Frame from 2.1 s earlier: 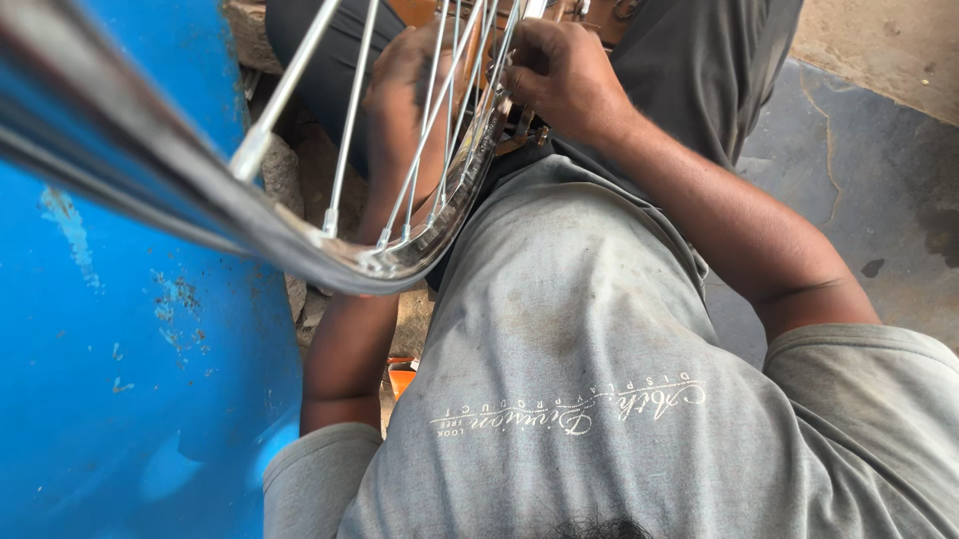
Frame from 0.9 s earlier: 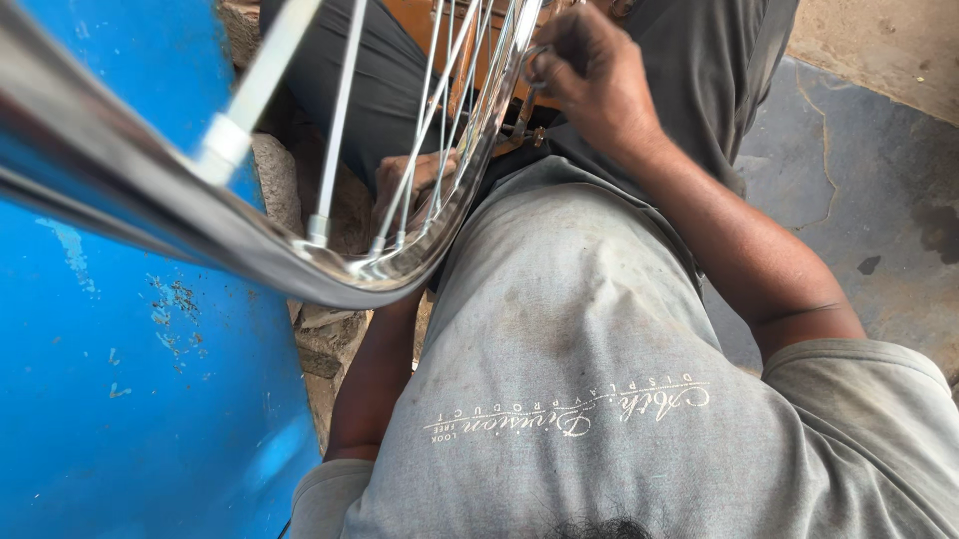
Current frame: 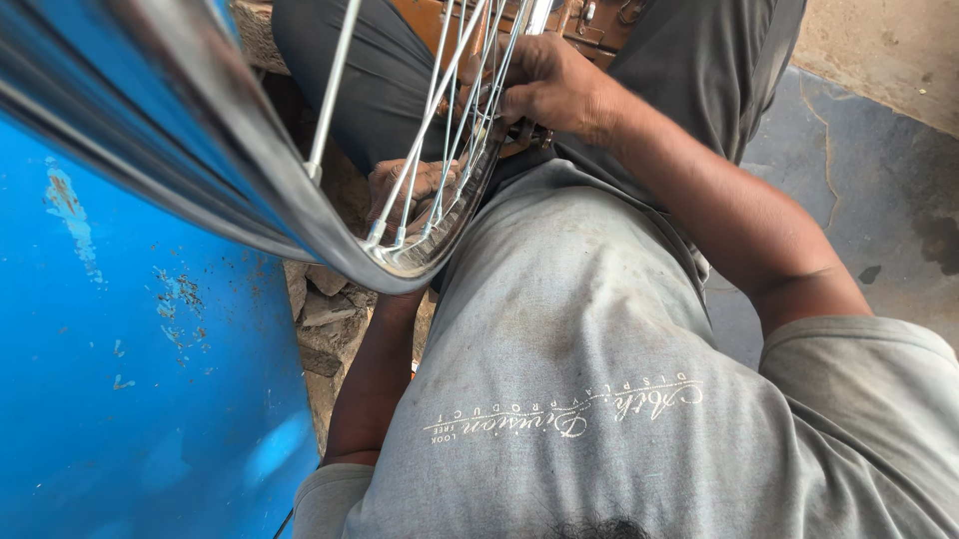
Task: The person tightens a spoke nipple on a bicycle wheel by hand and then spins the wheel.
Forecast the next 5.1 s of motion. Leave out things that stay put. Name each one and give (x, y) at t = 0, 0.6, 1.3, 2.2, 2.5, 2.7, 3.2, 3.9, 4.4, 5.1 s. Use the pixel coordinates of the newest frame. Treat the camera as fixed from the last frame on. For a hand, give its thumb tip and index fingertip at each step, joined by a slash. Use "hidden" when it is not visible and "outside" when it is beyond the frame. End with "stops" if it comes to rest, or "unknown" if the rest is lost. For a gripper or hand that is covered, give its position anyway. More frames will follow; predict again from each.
chrome spoked bicycle wheel: (352, 259) (346, 276) (344, 284) (335, 307) (335, 306) (338, 311) (337, 324) (344, 296) (335, 282) (332, 271)
small ring-shaped metal spoke wrench: (496, 99) (508, 101) (504, 88) (592, 65) (595, 74) (596, 78) (593, 85) (589, 79) (533, 87) (509, 92)
left hand: (469, 190)/(448, 178) (459, 167)/(459, 156) (473, 186)/(461, 169) (443, 206)/(438, 173) (436, 215)/(434, 172) (449, 208)/(431, 159) (456, 198)/(444, 167) (416, 249)/(402, 218) (414, 214)/(418, 183) (511, 103)/(496, 60)
right hand: (500, 107)/(475, 84) (511, 99)/(507, 77) (502, 101)/(490, 79) (606, 46)/(608, 41) (604, 55)/(608, 55) (606, 61)/(610, 60) (603, 66)/(606, 66) (593, 66)/(598, 65) (544, 85)/(540, 61) (498, 102)/(504, 81)

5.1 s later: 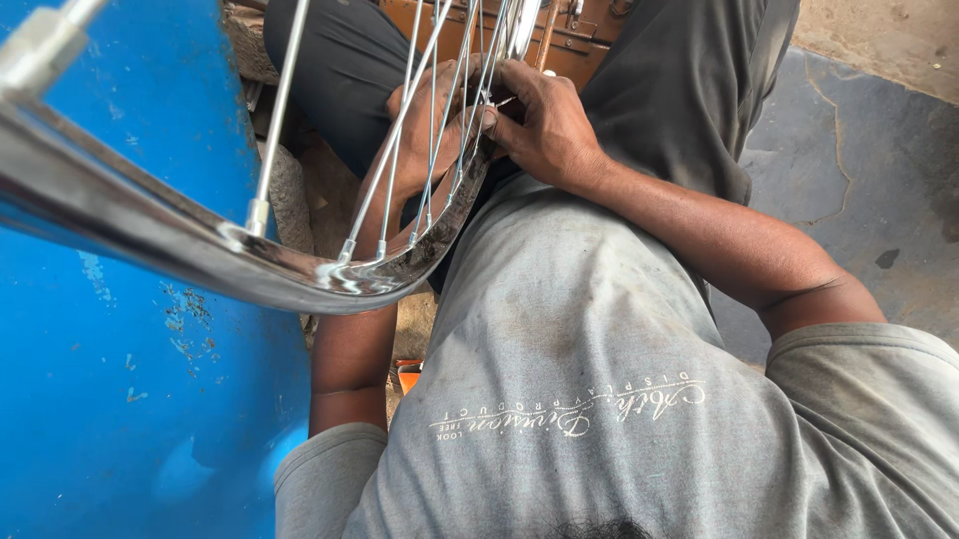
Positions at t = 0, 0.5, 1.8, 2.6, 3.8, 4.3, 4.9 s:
chrome spoked bicycle wheel: (322, 287) (313, 293) (322, 287) (327, 284) (327, 282) (315, 296) (327, 329)
small ring-shaped metal spoke wrench: (489, 102) (491, 88) (494, 98) (489, 88) (490, 83) (530, 50) (581, 53)
left hand: (492, 112)/(475, 70) (470, 114)/(450, 89) (473, 89)/(457, 69) (477, 99)/(465, 93) (452, 76)/(454, 78) (322, 259)/(348, 231) (441, 207)/(421, 173)
right hand: (478, 113)/(483, 91) (493, 85)/(485, 67) (480, 100)/(467, 74) (489, 94)/(491, 70) (489, 88)/(470, 58) (536, 39)/(534, 31) (587, 37)/(585, 32)

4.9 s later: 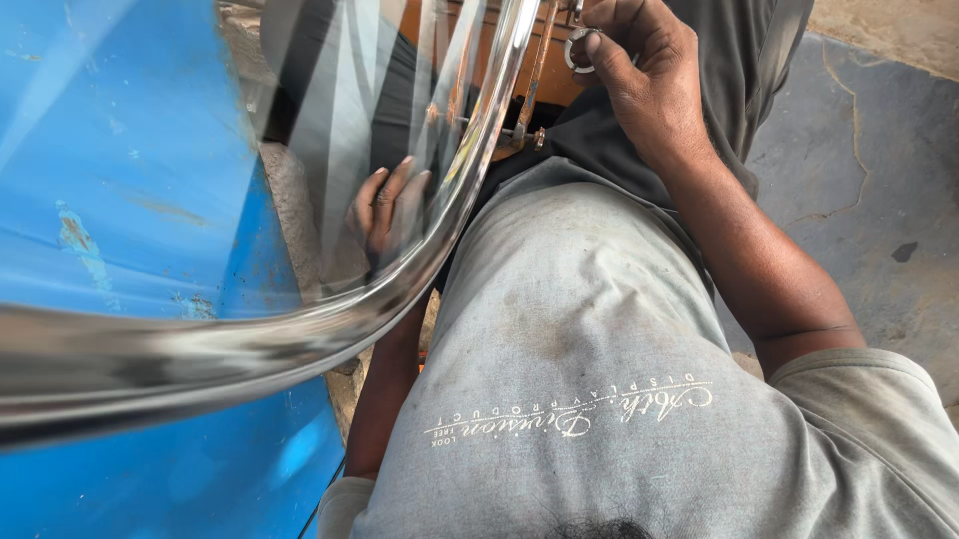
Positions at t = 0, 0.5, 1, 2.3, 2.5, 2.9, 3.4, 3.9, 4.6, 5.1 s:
chrome spoked bicycle wheel: (327, 332) (326, 346) (324, 353) (319, 301) (326, 285) stops
small ring-shaped metal spoke wrench: (581, 51) (581, 104) hidden (504, 70) (497, 77) (502, 86) (509, 48) (498, 81) (521, 66) (487, 104)
left hand: (440, 207)/(419, 173) (440, 205)/(427, 171) (440, 205)/(427, 182) (408, 130)/(403, 109) (466, 81)/(458, 50) (482, 93)/(463, 47) (483, 75)/(464, 41) (475, 64)/(466, 43) (465, 121)/(465, 59) (473, 90)/(473, 70)
right hand: (588, 34)/(586, 28) (553, 121)/(565, 103) (538, 147)/(549, 122) (508, 65)/(505, 49) (497, 74)/(508, 64) (488, 87)/(496, 62) (500, 59)/(502, 33) (486, 90)/(497, 64) (521, 66)/(523, 50) (482, 113)/(491, 94)

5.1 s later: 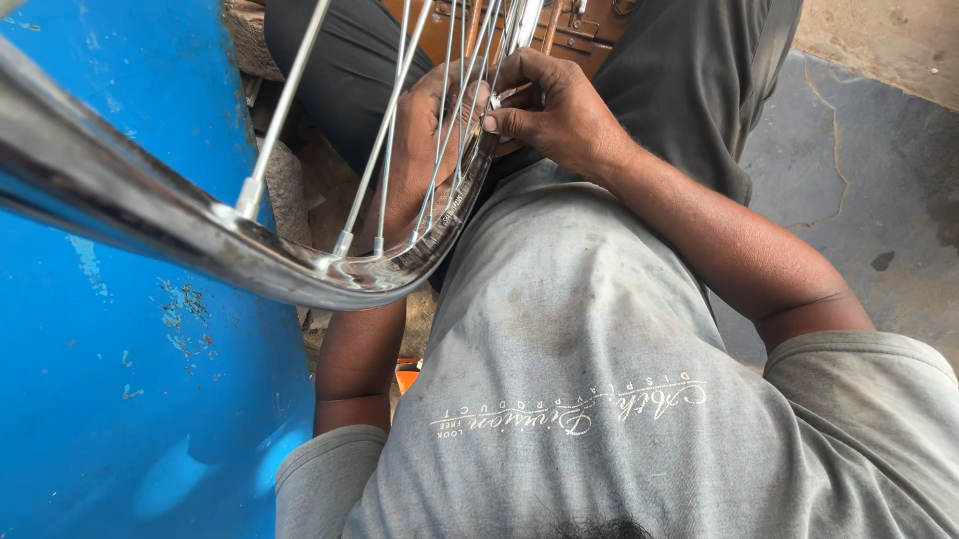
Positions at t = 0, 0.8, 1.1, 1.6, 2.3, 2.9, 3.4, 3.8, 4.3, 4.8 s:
chrome spoked bicycle wheel: (327, 284) (329, 286) (327, 290) (340, 280) (322, 305) (334, 291) (334, 298) (335, 299) (332, 292) (333, 329)
small ring-shaped metal spoke wrench: (491, 106) (497, 90) (497, 98) (499, 105) (494, 139) (487, 136) (492, 132) (484, 136) (526, 72) (595, 75)
left hand: (479, 91)/(479, 73) (491, 98)/(470, 71) (497, 104)/(472, 77) (497, 100)/(464, 72) (440, 107)/(467, 96) (459, 97)/(467, 95) (459, 97)/(462, 95) (401, 96)/(434, 89) (313, 317)/(318, 243) (462, 212)/(434, 165)
right hand: (487, 115)/(496, 96) (499, 94)/(494, 73) (496, 98)/(500, 82) (488, 105)/(488, 89) (508, 141)/(502, 116) (480, 149)/(471, 133) (495, 137)/(498, 122) (481, 149)/(490, 127) (523, 67)/(536, 65) (604, 54)/(607, 57)

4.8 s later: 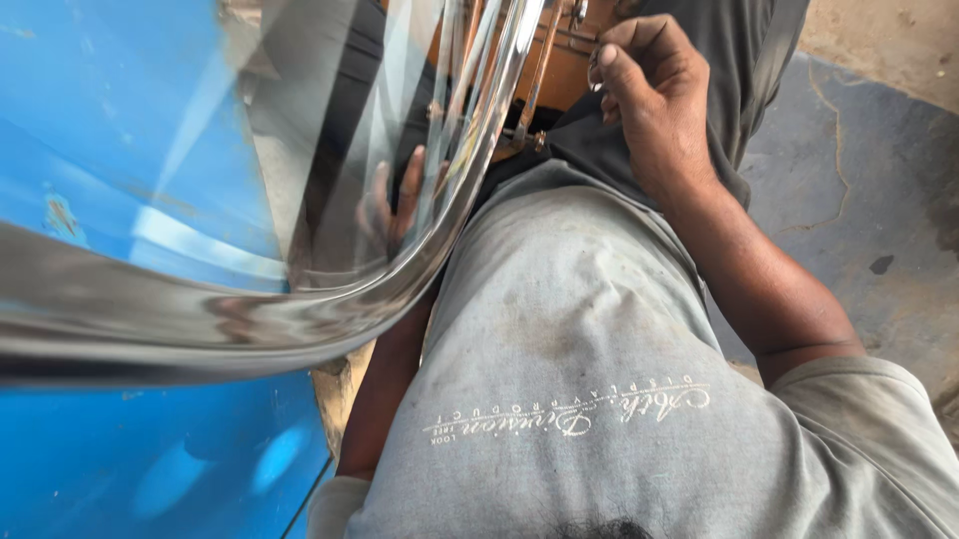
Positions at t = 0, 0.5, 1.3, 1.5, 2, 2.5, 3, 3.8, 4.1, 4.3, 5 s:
chrome spoked bicycle wheel: (327, 323) (326, 339) (330, 360) (329, 365) (330, 353) (329, 349) (322, 348) (327, 296) (331, 282) stops
small ring-shaped metal spoke wrench: (596, 70) (590, 80) hidden hidden hidden hidden hidden (493, 120) (491, 115) (500, 109) (492, 113)
left hand: (459, 207)/(432, 159) (451, 201)/(427, 160) (417, 190)/(416, 165) (426, 186)/(419, 164) (432, 189)/(423, 170) (438, 192)/(429, 178) (445, 189)/(434, 180) (459, 106)/(451, 92) (475, 101)/(468, 94) stops
right hand: (605, 49)/(608, 52) (598, 63)/(600, 63) (540, 158)/(555, 128) (540, 156)/(554, 130) (544, 151)/(553, 133) (547, 142)/(553, 133) (553, 130)/(561, 113) (498, 110)/(491, 94) (493, 114)/(495, 109) (500, 97)/(498, 97) (493, 111)/(496, 100)

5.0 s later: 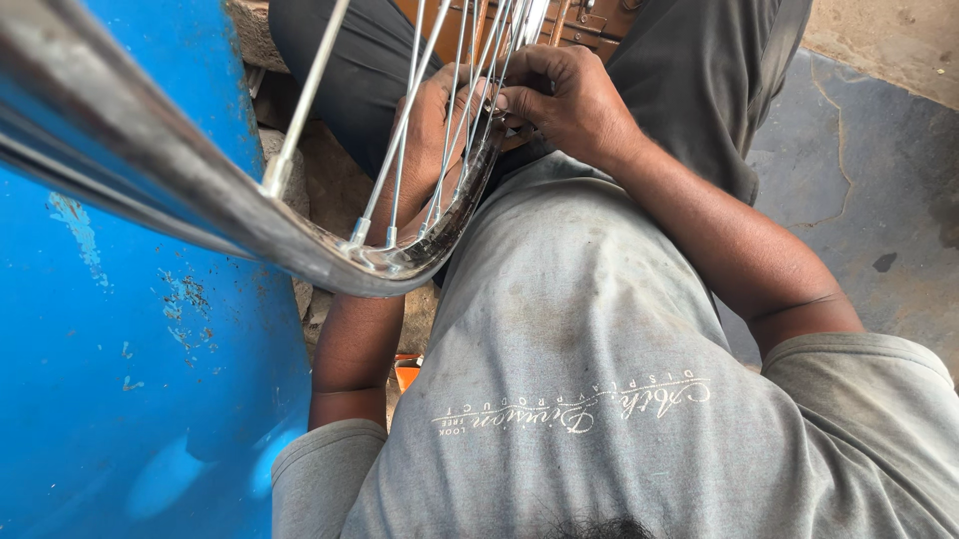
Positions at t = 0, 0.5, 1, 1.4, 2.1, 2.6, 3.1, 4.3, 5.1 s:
chrome spoked bicycle wheel: (342, 269) (332, 275) (342, 265) (333, 273) (335, 270) (328, 284) (333, 274) (335, 266) (331, 276)
small ring-shaped metal spoke wrench: (498, 102) (497, 91) (503, 97) (527, 60) (505, 89) (509, 87) (511, 87) (516, 76) (511, 75)
left hand: (483, 84)/(477, 86) (485, 82)/(475, 80) (500, 80)/(478, 65) (487, 102)/(473, 68) (506, 83)/(481, 60) (503, 90)/(464, 62) (506, 92)/(467, 66) (499, 76)/(468, 42) (494, 67)/(466, 60)
right hand: (499, 100)/(501, 89) (494, 86)/(488, 63) (505, 95)/(508, 84) (531, 66)/(533, 42) (504, 93)/(507, 77) (508, 89)/(516, 66) (506, 84)/(507, 57) (510, 71)/(507, 58) (515, 70)/(516, 53)

